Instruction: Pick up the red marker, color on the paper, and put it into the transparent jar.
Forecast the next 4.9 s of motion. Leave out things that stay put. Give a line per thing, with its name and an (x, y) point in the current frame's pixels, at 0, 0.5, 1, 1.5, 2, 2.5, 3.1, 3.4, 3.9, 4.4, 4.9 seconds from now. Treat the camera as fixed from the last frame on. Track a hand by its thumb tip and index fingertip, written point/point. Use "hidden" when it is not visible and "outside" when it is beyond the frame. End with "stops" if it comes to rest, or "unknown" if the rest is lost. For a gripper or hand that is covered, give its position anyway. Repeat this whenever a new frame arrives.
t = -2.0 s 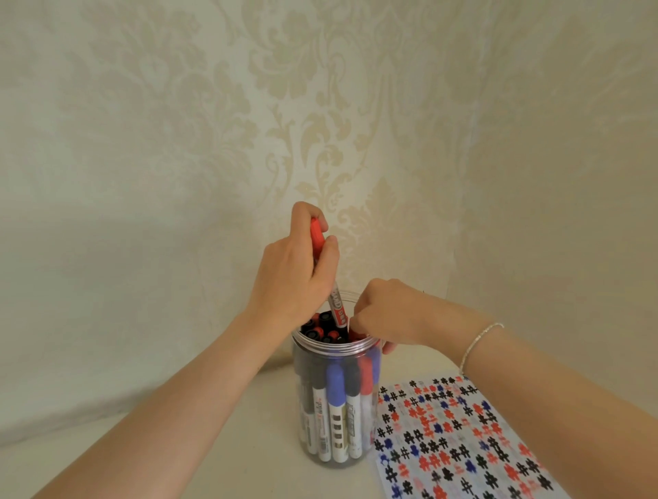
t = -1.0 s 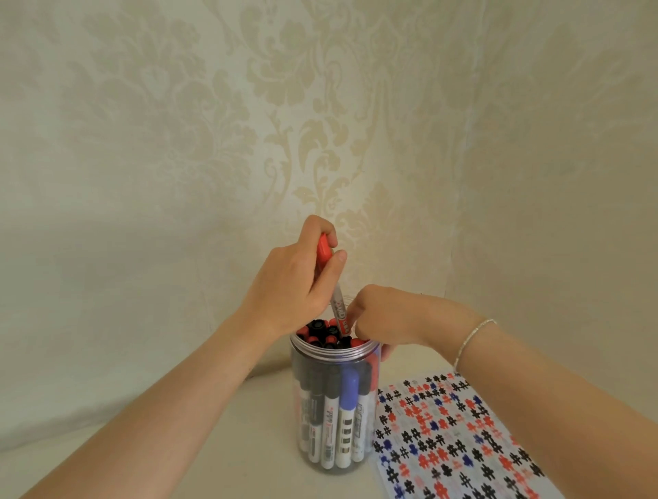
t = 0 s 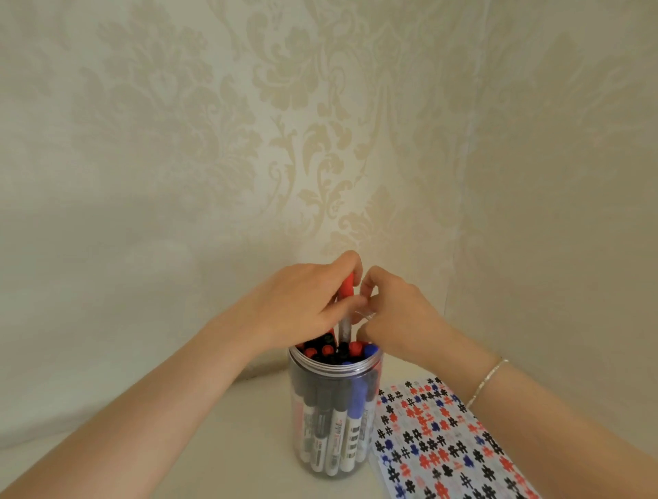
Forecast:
red and white marker: hidden hidden hidden hidden (479, 335) (495, 344) (571, 360) (607, 468) outside outside outside
paper with colored hash marks: (456, 465) (456, 465) (456, 465) (456, 465) (456, 465) (456, 465) outside outside outside stops
left hand: (367, 292)/(359, 283) (346, 322)/(352, 323) (392, 289)/(389, 277) (477, 318)/(477, 307) (481, 362)/(491, 368) (493, 361)/(505, 390) outside/(506, 446) outside/(522, 493) outside outside/(548, 498) outside/(546, 498)
right hand: (362, 322)/(362, 300) (355, 319)/(352, 302) (495, 385)/(487, 369) (504, 378)/(497, 365) (459, 323)/(476, 323) (452, 333)/(477, 352) (503, 353)/(515, 353) (521, 462)/(541, 473) outside outside outside

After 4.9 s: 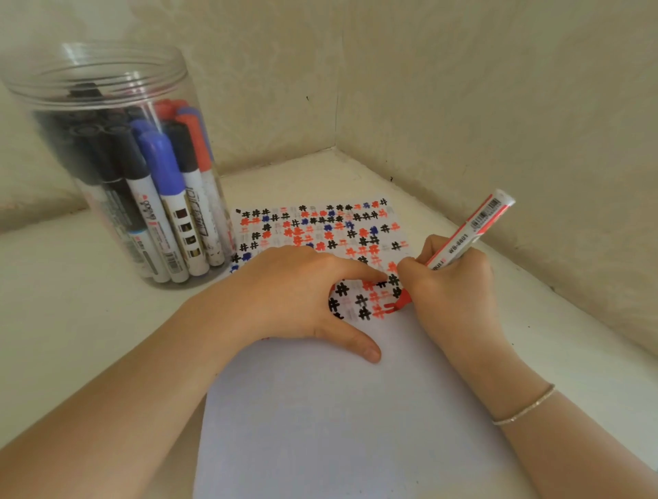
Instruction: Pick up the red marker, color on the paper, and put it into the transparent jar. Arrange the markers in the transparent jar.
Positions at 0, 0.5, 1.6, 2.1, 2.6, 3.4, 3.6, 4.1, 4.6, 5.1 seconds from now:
red and white marker: (453, 249) (458, 252) (437, 250) (389, 247) (336, 235) (328, 201) (326, 45) outside outside outside
red marker cap: hidden hidden (342, 261) (332, 251) (316, 233) (289, 201) outside outside outside outside
transparent jar of markers: (129, 173) (129, 173) (129, 173) (129, 173) (129, 173) (129, 173) (129, 173) (131, 174) (125, 181) (123, 186)
left hand: (395, 356)/(402, 262) (395, 356)/(403, 264) (365, 274)/(386, 221) (373, 265)/(378, 241) (325, 207)/(325, 239) (327, 147)/(312, 176) outside (66, 68)/(123, 37) (90, 87)/(124, 35) (90, 87)/(122, 84)
right hand: (408, 265)/(427, 278) (406, 265)/(418, 276) (424, 224)/(438, 246) (426, 214)/(392, 236) (363, 198)/(387, 239) (328, 213)/(312, 206) (301, 34)/(295, 24) outside unknown

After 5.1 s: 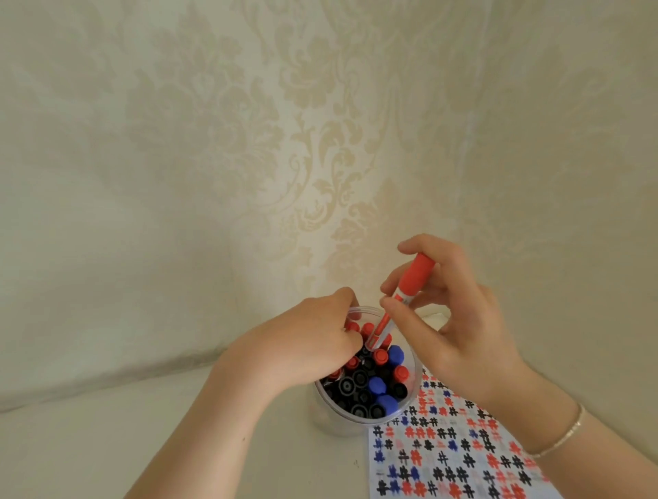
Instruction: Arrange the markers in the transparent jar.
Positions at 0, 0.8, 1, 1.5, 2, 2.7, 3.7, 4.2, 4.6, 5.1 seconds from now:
red and white marker: (398, 302) (406, 310) (399, 313) (427, 298) (417, 302) (417, 295) (437, 313) (426, 312) stops
red marker cap: (416, 275) (430, 285) (420, 295) (458, 275) (443, 281) (450, 280) (469, 284) (451, 288) (457, 290) (457, 292)
left hand: (357, 325)/(361, 316) (353, 345)/(374, 328) (342, 328)/(358, 326) (345, 344)/(367, 324) (352, 320)/(376, 319) (361, 323)/(368, 323) (383, 356)/(376, 317) (388, 363)/(370, 324) (390, 349)/(378, 313) (379, 356)/(378, 303)
right hand: (386, 299)/(394, 248) (393, 304)/(408, 261) (393, 308)/(398, 272) (419, 297)/(431, 254) (416, 294)/(414, 258) (413, 294)/(429, 243) (434, 307)/(439, 257) (423, 306)/(431, 266) (425, 307)/(431, 262) (424, 304)/(438, 281)

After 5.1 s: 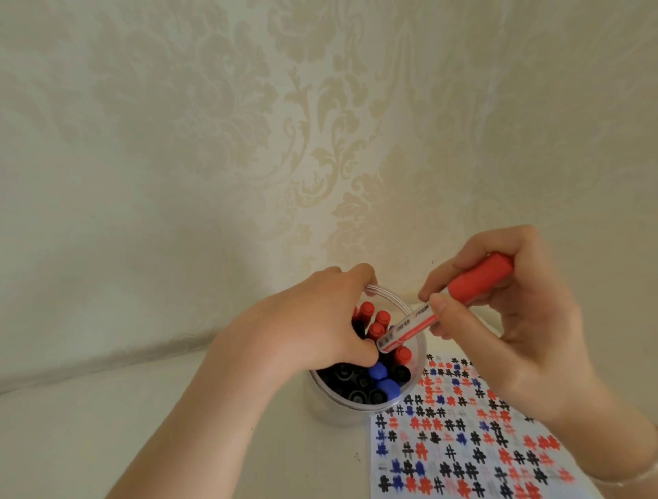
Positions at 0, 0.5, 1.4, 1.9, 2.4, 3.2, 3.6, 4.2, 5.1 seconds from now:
red and white marker: (440, 301) (446, 299) (391, 310) (394, 322) (378, 335) (375, 343) (373, 349) (362, 360) hidden
red marker cap: (480, 279) (490, 274) (410, 292) (398, 317) (378, 333) (375, 343) (373, 349) (362, 360) hidden
transparent jar of markers: (364, 359) (357, 353) (355, 354) (353, 357) (361, 354) (366, 352) (365, 355) (361, 365) (349, 332)
left hand: (383, 348)/(382, 288) (377, 321)/(371, 289) (374, 302)/(376, 288) (371, 294)/(376, 285) (375, 311)/(385, 293) (376, 318)/(395, 285) (353, 328)/(381, 281) (354, 340)/(375, 304) (342, 274)/(356, 268)
right hand: (438, 293)/(457, 266) (444, 292)/(468, 267) (382, 311)/(392, 298) (370, 312)/(375, 314) (366, 327)/(367, 328) (365, 314)/(363, 254) (369, 346)/(347, 329) (379, 321)/(355, 308) (362, 263)/(358, 271)

